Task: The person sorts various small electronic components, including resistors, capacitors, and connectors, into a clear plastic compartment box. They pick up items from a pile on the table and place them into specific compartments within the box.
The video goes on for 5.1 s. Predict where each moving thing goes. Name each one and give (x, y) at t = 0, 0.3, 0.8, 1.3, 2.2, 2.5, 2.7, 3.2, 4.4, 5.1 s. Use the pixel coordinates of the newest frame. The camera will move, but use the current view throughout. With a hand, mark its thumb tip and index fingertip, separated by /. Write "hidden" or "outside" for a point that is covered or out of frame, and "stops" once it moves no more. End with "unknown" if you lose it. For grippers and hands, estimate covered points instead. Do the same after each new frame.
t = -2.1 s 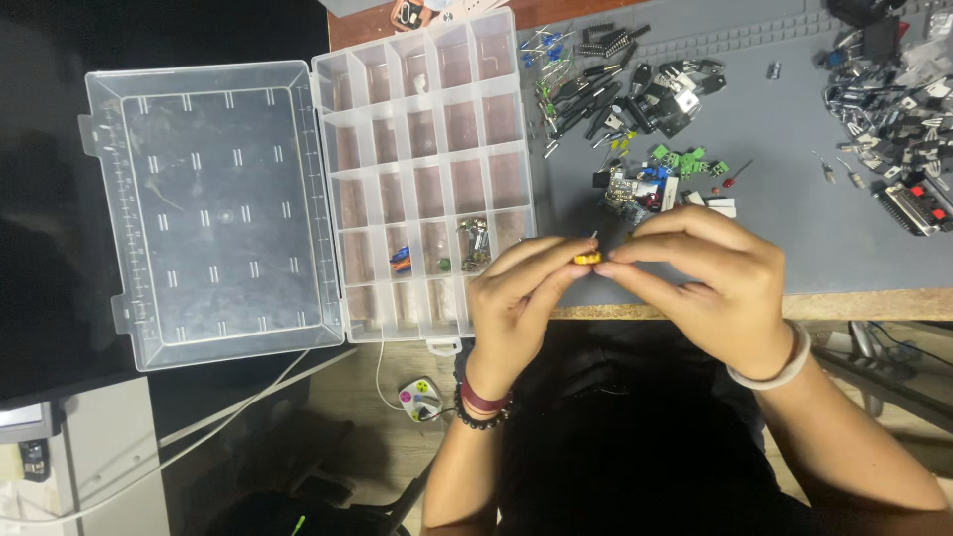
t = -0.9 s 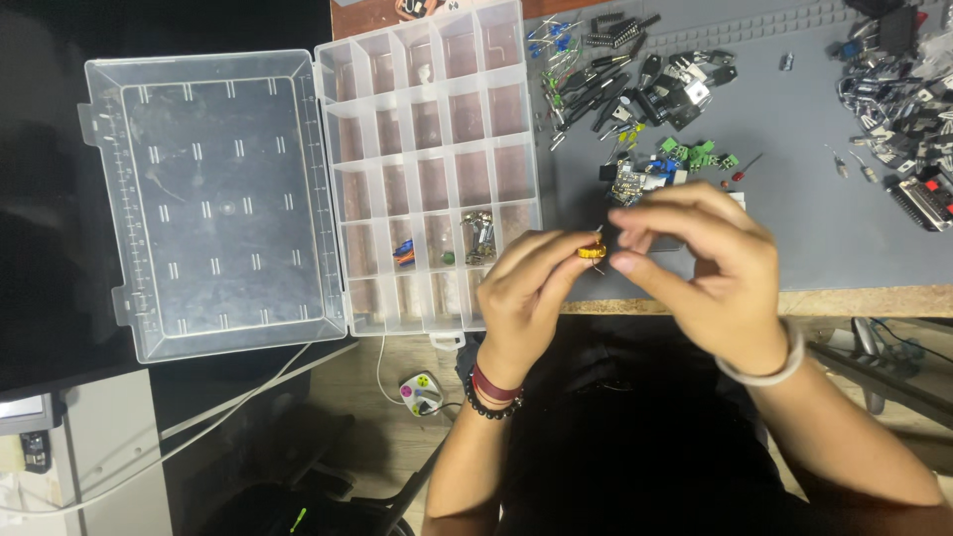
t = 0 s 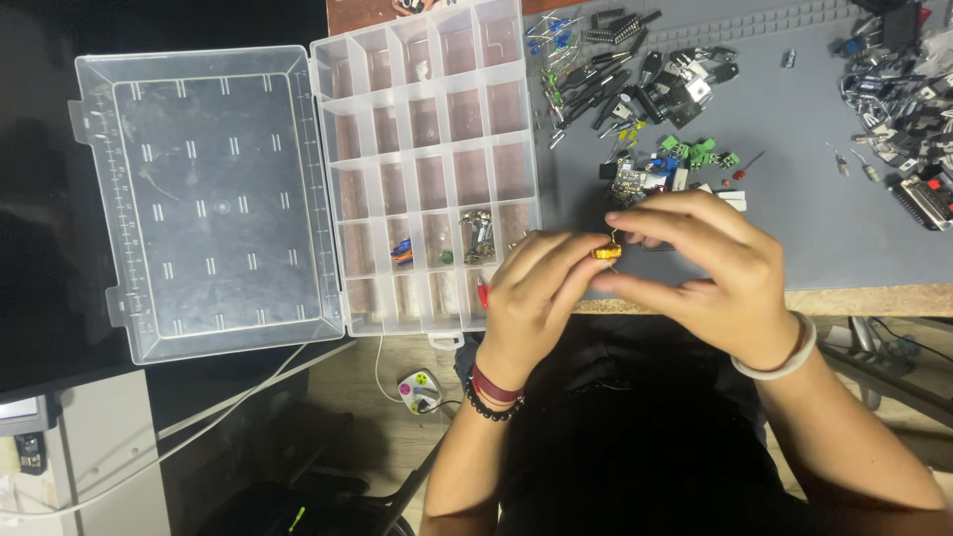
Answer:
yellow toroidal inductor with copper winding: (608, 252) (604, 257) (607, 260) (599, 244) (585, 255) (590, 265) (585, 250) (595, 258) (598, 250) (611, 257)
left hand: (599, 262)/(602, 243) (602, 265)/(603, 252) (607, 265)/(608, 254) (602, 254)/(600, 237) (582, 260)/(593, 246) (584, 267)/(597, 257) (580, 255)/(589, 237) (593, 263)/(596, 250) (597, 256)/(599, 245) (609, 264)/(608, 245)
right hand: (598, 285)/(615, 221) (613, 272)/(629, 236) (624, 256)/(619, 247) (620, 236)/(614, 233) (601, 267)/(589, 228) (607, 278)/(596, 246) (605, 260)/(588, 228) (614, 257)/(605, 249) (611, 268)/(616, 240) (619, 266)/(623, 244)

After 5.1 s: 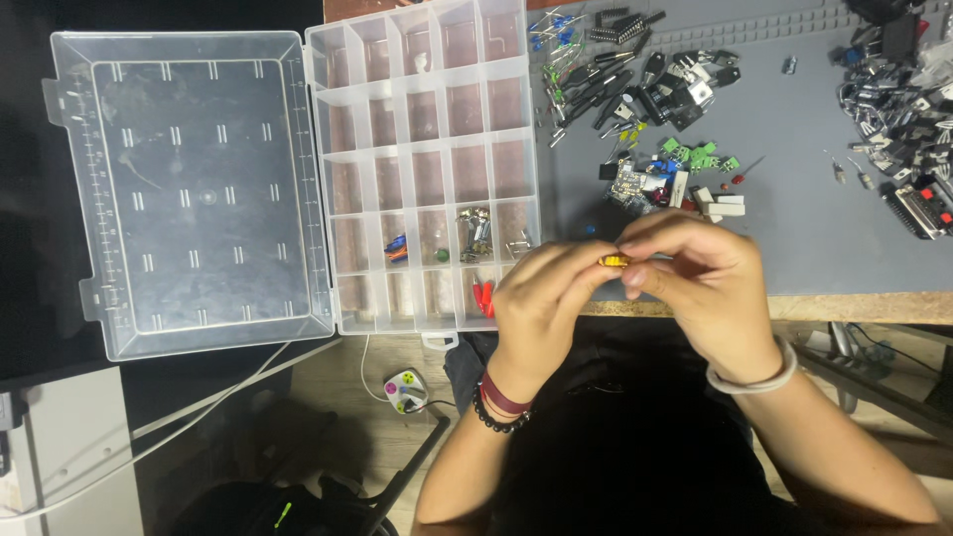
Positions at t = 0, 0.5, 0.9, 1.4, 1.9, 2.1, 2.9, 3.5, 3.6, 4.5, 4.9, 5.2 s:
yellow toroidal inductor with copper winding: (615, 261) (607, 247) (613, 246) (609, 245) (611, 247) (608, 250) (612, 248) (609, 251) (604, 251) (610, 253) (580, 251) (587, 249)
left hand: (613, 268)/(614, 249) (623, 279)/(617, 226) (612, 267)/(620, 222) (606, 265)/(615, 224) (604, 264)/(615, 228) (615, 266)/(611, 225) (604, 252)/(602, 234) (623, 267)/(604, 230) (616, 263)/(597, 230) (614, 272)/(610, 235) (585, 259)/(576, 238) (589, 263)/(580, 242)
right hand: (622, 270)/(626, 248) (616, 254)/(625, 238) (618, 249)/(627, 238) (621, 242)/(622, 239) (623, 245)/(623, 236) (625, 241)/(620, 232) (629, 245)/(619, 231) (623, 244)/(610, 234) (628, 245)/(606, 237) (625, 242)/(583, 244) (603, 255)/(577, 260) (600, 251)/(606, 229)

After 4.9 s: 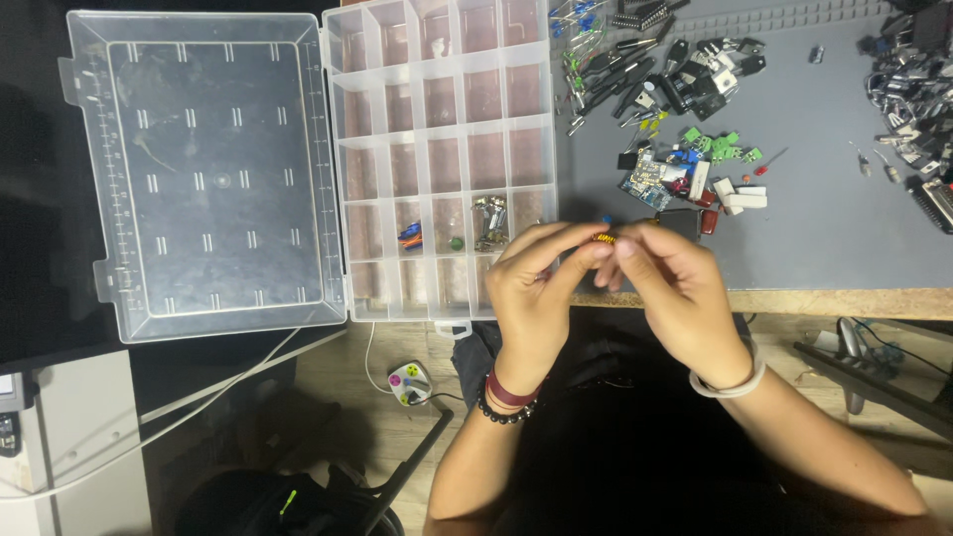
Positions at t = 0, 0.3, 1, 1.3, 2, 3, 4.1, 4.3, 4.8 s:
yellow toroidal inductor with copper winding: (605, 238) (614, 235) (624, 236) (620, 241) (597, 261) (415, 233) (415, 213) stops
left hand: (609, 247)/(600, 225) (613, 251)/(603, 230) (625, 250)/(609, 239) (628, 256)/(621, 217) (618, 276)/(603, 275) (417, 244)/(415, 210) (514, 247)/(514, 230) (537, 245)/(539, 228) (586, 246)/(588, 226)
right hand: (625, 244)/(598, 249) (624, 239)/(632, 217) (634, 239)/(627, 226) (637, 239)/(625, 247) (621, 251)/(583, 261) (708, 216)/(658, 245) (658, 247)/(667, 210) (630, 233)/(624, 212) (617, 207)/(612, 205)

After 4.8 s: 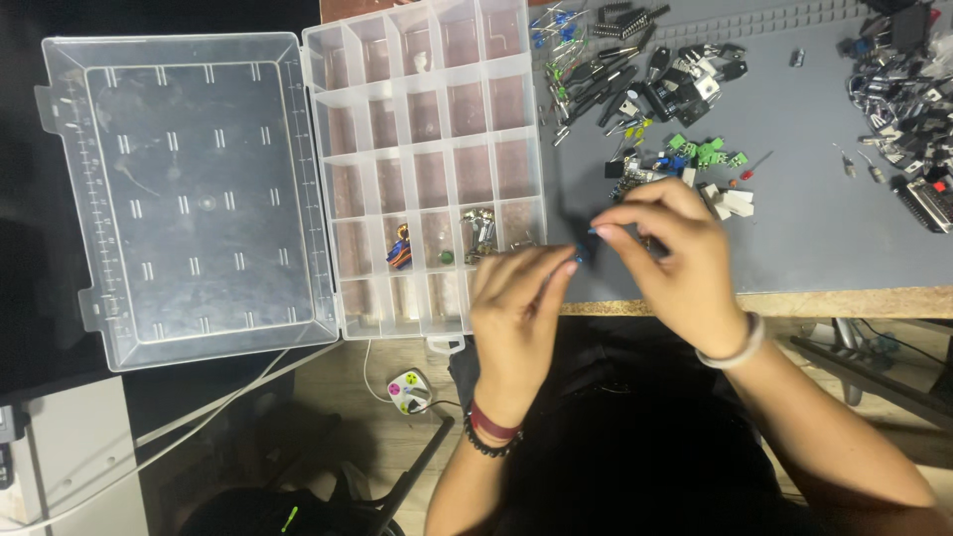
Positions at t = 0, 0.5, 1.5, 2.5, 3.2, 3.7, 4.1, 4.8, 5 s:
small blue disc capacitor: (593, 231) (607, 254) (619, 226) (633, 261) (618, 249) (629, 236) (637, 225) (639, 220) (634, 227)
left hand: (570, 265)/(572, 245) (602, 261)/(610, 257) (608, 222)/(615, 223) (631, 279)/(638, 268) (624, 255)/(617, 241) (631, 231)/(626, 216) (637, 221)/(634, 216) stops
right hand: (601, 223)/(596, 221) (616, 256)/(607, 258) (619, 233)/(631, 216) (646, 247)/(634, 267) (628, 257)/(623, 246) (630, 236)/(639, 228) (647, 225)/(646, 215) (646, 220)/(640, 239) (638, 220)/(641, 243)

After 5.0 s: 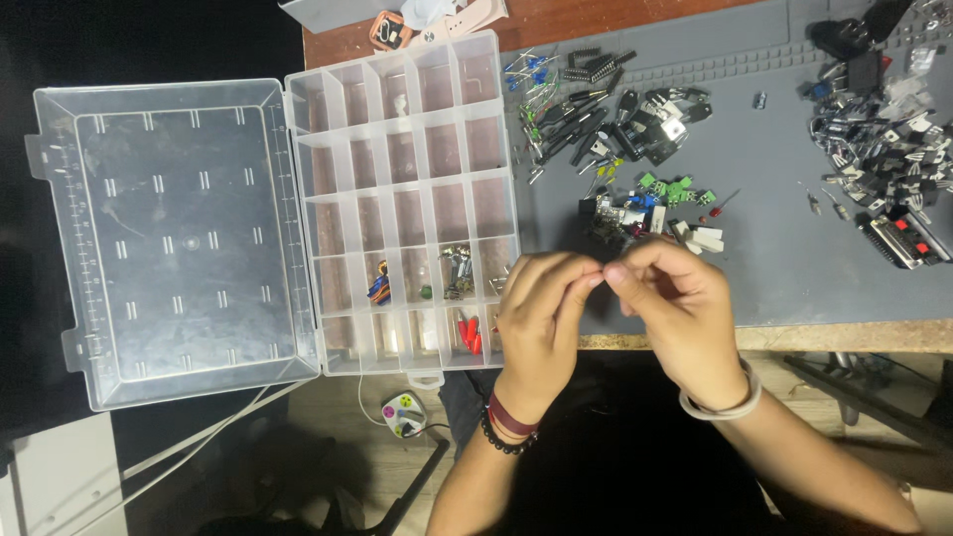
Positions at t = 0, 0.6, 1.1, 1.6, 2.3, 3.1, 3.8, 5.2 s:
small blue disc capacitor: (603, 272) (578, 280) (546, 288) (492, 314) (430, 345) stops
small blue disc capacitor: hidden hidden hidden (553, 287) (553, 290) (558, 277) (596, 286) (610, 292)
left hand: (597, 268)/(601, 263) (569, 273)/(576, 268) (535, 280)/(538, 280) (428, 363)/(430, 365) (391, 319)/(388, 323) (523, 286)/(521, 279) (588, 290)/(594, 279) (594, 318)/(610, 300)
right hand: (608, 265)/(611, 287) (589, 274)/(577, 267) (581, 274)/(581, 269) (562, 286)/(566, 286) (558, 290)/(558, 283) (566, 276)/(555, 272) (605, 278)/(597, 282) (624, 295)/(607, 303)

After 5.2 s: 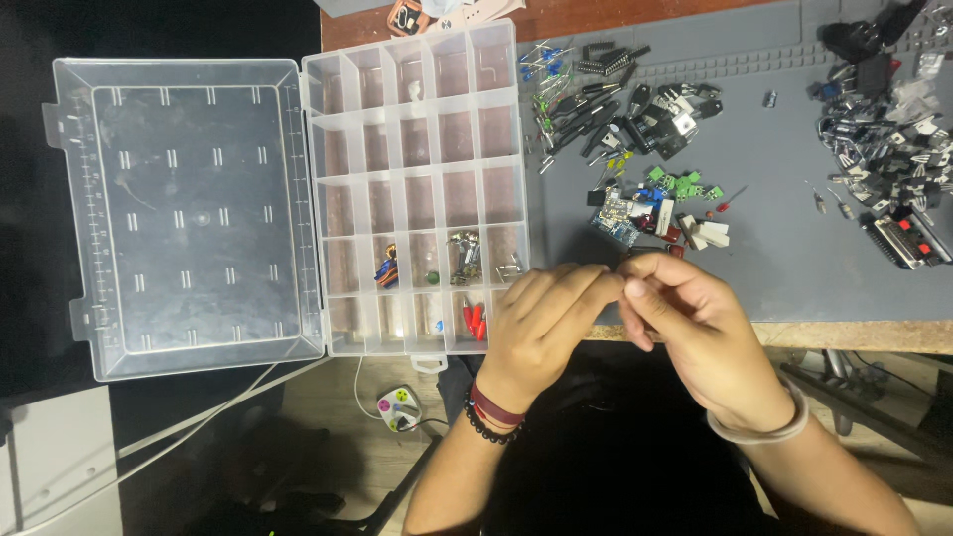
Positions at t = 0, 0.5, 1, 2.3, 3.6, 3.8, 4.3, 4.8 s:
left hand: (605, 297)/(620, 281) (611, 283)/(619, 287) (612, 286)/(614, 294) (604, 287)/(610, 279) (618, 283)/(606, 276) (616, 285)/(609, 274) (478, 267)/(496, 263) (430, 332)/(424, 326)
right hand: (633, 280)/(615, 288) (623, 280)/(618, 277) (631, 290)/(627, 277) (616, 285)/(618, 275) (618, 279)/(615, 279) (629, 278)/(616, 280) (620, 260)/(619, 246) (568, 288)/(564, 282)

